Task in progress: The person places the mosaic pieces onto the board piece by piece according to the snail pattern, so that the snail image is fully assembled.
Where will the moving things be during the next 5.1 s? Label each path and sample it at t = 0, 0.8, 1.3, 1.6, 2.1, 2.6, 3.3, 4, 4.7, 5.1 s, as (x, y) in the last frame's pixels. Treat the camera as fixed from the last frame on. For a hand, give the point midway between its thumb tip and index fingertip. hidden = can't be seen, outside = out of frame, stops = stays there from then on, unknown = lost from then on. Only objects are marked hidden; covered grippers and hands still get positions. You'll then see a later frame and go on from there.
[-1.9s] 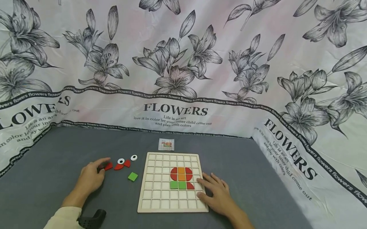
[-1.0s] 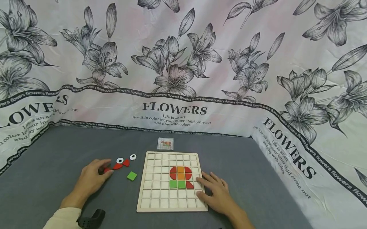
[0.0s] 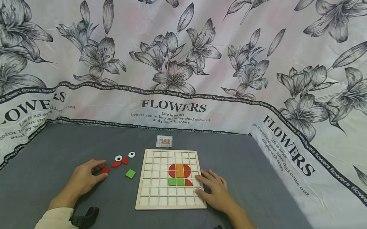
red quarter-circle piece: (106, 170) (128, 169) (154, 175) (162, 178) (163, 181) stops
left hand: (113, 167) (136, 167) (161, 173) (168, 175) (170, 178) (170, 178) (172, 181) (171, 178) (151, 165) (136, 164)

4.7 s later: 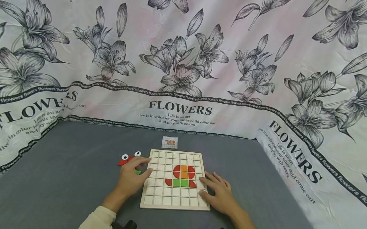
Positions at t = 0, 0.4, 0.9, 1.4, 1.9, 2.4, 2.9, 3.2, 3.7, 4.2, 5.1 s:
green square piece: (138, 172) (138, 172) (136, 173) (138, 171) (148, 167) (164, 167) (168, 172) stops
left hand: (156, 165) (142, 163) (142, 168) (143, 166) (152, 164) (167, 164) (172, 169) (173, 170) (171, 167) (155, 158) (136, 155)

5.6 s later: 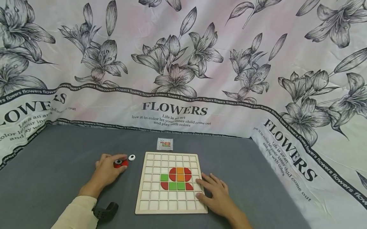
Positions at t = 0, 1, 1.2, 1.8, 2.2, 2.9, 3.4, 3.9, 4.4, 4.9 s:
red quarter-circle piece: (125, 163) (132, 158) (138, 158) (155, 160) (163, 160) (166, 167) (166, 170) stops
left hand: (132, 160) (139, 156) (144, 156) (161, 158) (169, 158) (172, 164) (170, 165) (168, 165) (163, 159) (139, 154)

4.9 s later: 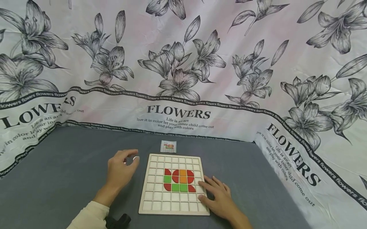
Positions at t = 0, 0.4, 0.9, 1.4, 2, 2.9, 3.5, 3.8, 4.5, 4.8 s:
red quarter-circle piece: (120, 168) (120, 168) (120, 168) (119, 169) (122, 169) (154, 167) (158, 171) (158, 172) (161, 172) (160, 172)
left hand: (143, 155) (127, 157) (129, 162) (127, 163) (128, 164) (160, 163) (165, 167) (163, 167) (164, 165) (159, 159)

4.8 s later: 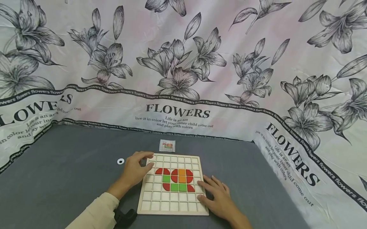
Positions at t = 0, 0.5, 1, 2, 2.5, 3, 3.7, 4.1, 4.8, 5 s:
round white eye piece: (135, 158) (135, 158) (135, 158) (137, 155) (146, 147) (161, 149) (166, 158) (167, 162) stops
left hand: (158, 158) (141, 151) (140, 154) (142, 151) (151, 144) (166, 145) (173, 155) (174, 159) stops

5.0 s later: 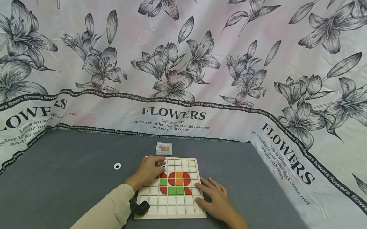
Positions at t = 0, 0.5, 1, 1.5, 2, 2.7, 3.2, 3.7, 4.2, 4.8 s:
round white eye piece: (117, 166) (117, 166) (117, 166) (117, 166) (117, 166) (118, 170) (118, 171) (118, 171) (123, 161) (147, 151)
left hand: (171, 162) (166, 156) (144, 152) (126, 156) (122, 161) (124, 163) (126, 165) (126, 165) (128, 157) (151, 148)

